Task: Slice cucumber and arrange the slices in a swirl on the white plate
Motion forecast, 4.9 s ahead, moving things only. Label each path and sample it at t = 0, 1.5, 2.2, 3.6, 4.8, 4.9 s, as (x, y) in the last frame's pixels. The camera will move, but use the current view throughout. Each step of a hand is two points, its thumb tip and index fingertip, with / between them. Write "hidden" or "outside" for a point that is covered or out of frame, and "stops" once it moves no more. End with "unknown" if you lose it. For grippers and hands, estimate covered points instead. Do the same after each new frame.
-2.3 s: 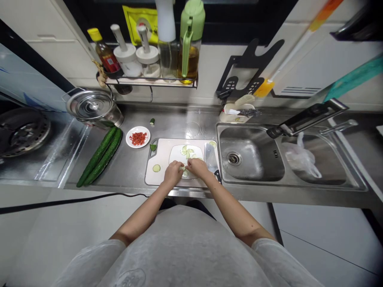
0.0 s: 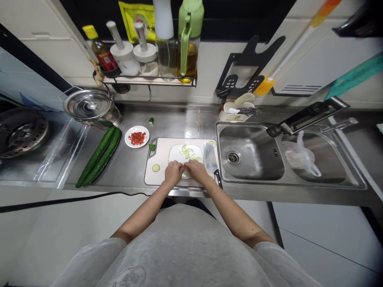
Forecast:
thin cucumber slice: (156, 167) (156, 167) (156, 167) (157, 169) (182, 169) (181, 167)
left hand: (183, 167)/(182, 169) (183, 168)/(183, 169) (156, 165)/(155, 161) (154, 169)/(156, 166) (178, 165)/(177, 166) (176, 162)/(178, 167)
right hand: (186, 167)/(186, 168) (188, 164)/(187, 166) (223, 163)/(221, 161) (211, 165)/(209, 163) (185, 167)/(185, 169) (185, 165)/(185, 166)

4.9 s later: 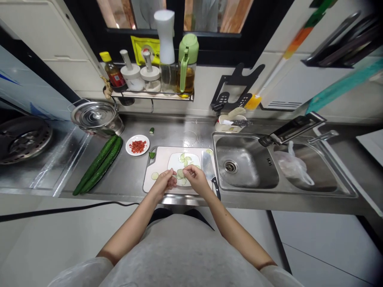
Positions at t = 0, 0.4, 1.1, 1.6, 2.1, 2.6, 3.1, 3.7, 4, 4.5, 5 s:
thin cucumber slice: (180, 173) (180, 173) (174, 165) stops
left hand: (175, 167)/(176, 173) (178, 168)/(176, 167) (174, 165)/(170, 160) (171, 166)/(172, 159) stops
right hand: (184, 171)/(183, 172) (181, 170)/(181, 172) (177, 168)/(176, 171) (175, 167)/(175, 169) (176, 165)/(176, 168) (176, 165)/(176, 167) (176, 165)/(177, 168) (176, 167)/(177, 168) (175, 169)/(176, 167) (176, 164)/(176, 166) (176, 164)/(176, 166)

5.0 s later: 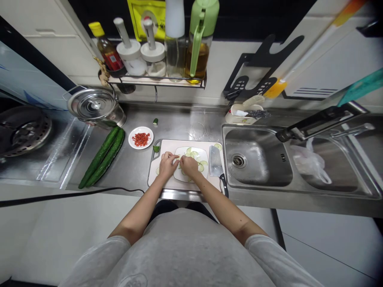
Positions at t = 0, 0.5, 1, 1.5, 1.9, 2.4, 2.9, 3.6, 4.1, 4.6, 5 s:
thin cucumber slice: (180, 163) hidden hidden hidden hidden (184, 171) stops
thin cucumber slice: hidden (158, 170) (158, 170) (158, 170) (158, 170) (158, 170) (159, 171) (158, 172) (176, 175) stops
left hand: (178, 160)/(178, 157) (178, 160)/(179, 157) (179, 160)/(179, 157) (179, 160)/(180, 157) (179, 160)/(179, 156) (155, 165)/(154, 162) (160, 172)/(158, 169) (166, 172)/(163, 168) (176, 176)/(173, 167) (180, 177)/(177, 166) (180, 178)/(179, 165)
right hand: (182, 159)/(182, 161) (181, 164)/(182, 165) (181, 167)/(181, 165) (182, 167)/(182, 166) (181, 166)/(182, 165) (213, 161)/(212, 161) (210, 166)/(209, 167) (199, 171)/(198, 171) (178, 173)/(179, 173) (179, 173)/(182, 173) (181, 172)/(183, 173)

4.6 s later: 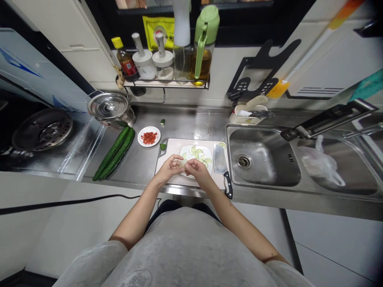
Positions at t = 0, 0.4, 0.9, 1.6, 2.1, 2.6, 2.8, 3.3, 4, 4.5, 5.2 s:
thin cucumber slice: (183, 164) (184, 163) (183, 164) (186, 163) (186, 163) (185, 158) stops
left hand: (185, 169)/(182, 160) (185, 169)/(184, 159) (180, 158)/(183, 163) (187, 165)/(185, 159) (187, 166)/(183, 162) (183, 161)/(181, 159) (182, 160)/(182, 159) (180, 159)/(181, 158) (182, 157)/(184, 155) (183, 157)/(185, 155) (185, 158)/(185, 155)
right hand: (185, 164)/(187, 165) (187, 163)/(188, 166) (187, 163)/(189, 165) (190, 165)/(191, 167) (189, 165)/(191, 167) (188, 159)/(189, 160) (190, 157)/(189, 160) (189, 156)/(189, 158) (190, 157)/(191, 157) stops

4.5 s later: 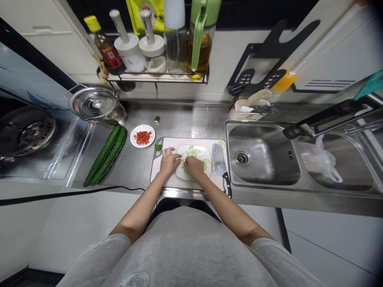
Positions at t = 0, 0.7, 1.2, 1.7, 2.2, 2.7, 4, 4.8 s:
left hand: (179, 159)/(182, 157) (182, 160)/(182, 156) (182, 162)/(182, 156) (182, 162)/(182, 156) (170, 160)/(171, 157) (180, 169)/(181, 166) (188, 178)/(190, 174) (186, 174)/(187, 170)
right hand: (186, 161)/(187, 162) (187, 161)/(188, 160) (188, 160)/(190, 159) (189, 160)/(190, 158) (216, 156)/(215, 157) (217, 165)/(216, 166) (197, 172)/(191, 168) (199, 169)/(194, 165)

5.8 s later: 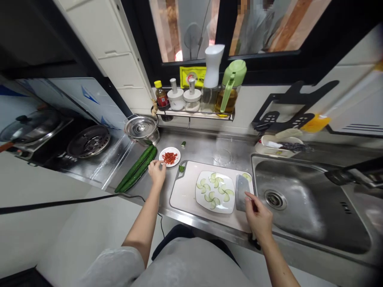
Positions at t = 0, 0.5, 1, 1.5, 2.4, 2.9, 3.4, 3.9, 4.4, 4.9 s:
small red chili piece: hidden hidden hidden hidden hidden hidden (193, 170) (215, 190) (216, 181) (214, 178)
left hand: (164, 163)/(164, 162) (168, 160)/(168, 160) (170, 159)/(170, 160) (168, 159)/(169, 159) (168, 157)/(169, 156) (169, 159)/(169, 160) (192, 169)/(192, 169) (214, 191)/(215, 192) (209, 177)/(209, 176) (214, 178)/(212, 177)
right hand: (247, 199)/(245, 193) (231, 204)/(228, 198) (230, 202)/(227, 197) (227, 199)/(225, 194) (225, 198)/(222, 194) (226, 199)/(223, 195) (221, 191)/(219, 189) (218, 192)/(216, 192) (220, 180)/(219, 182) (217, 179)/(217, 180)

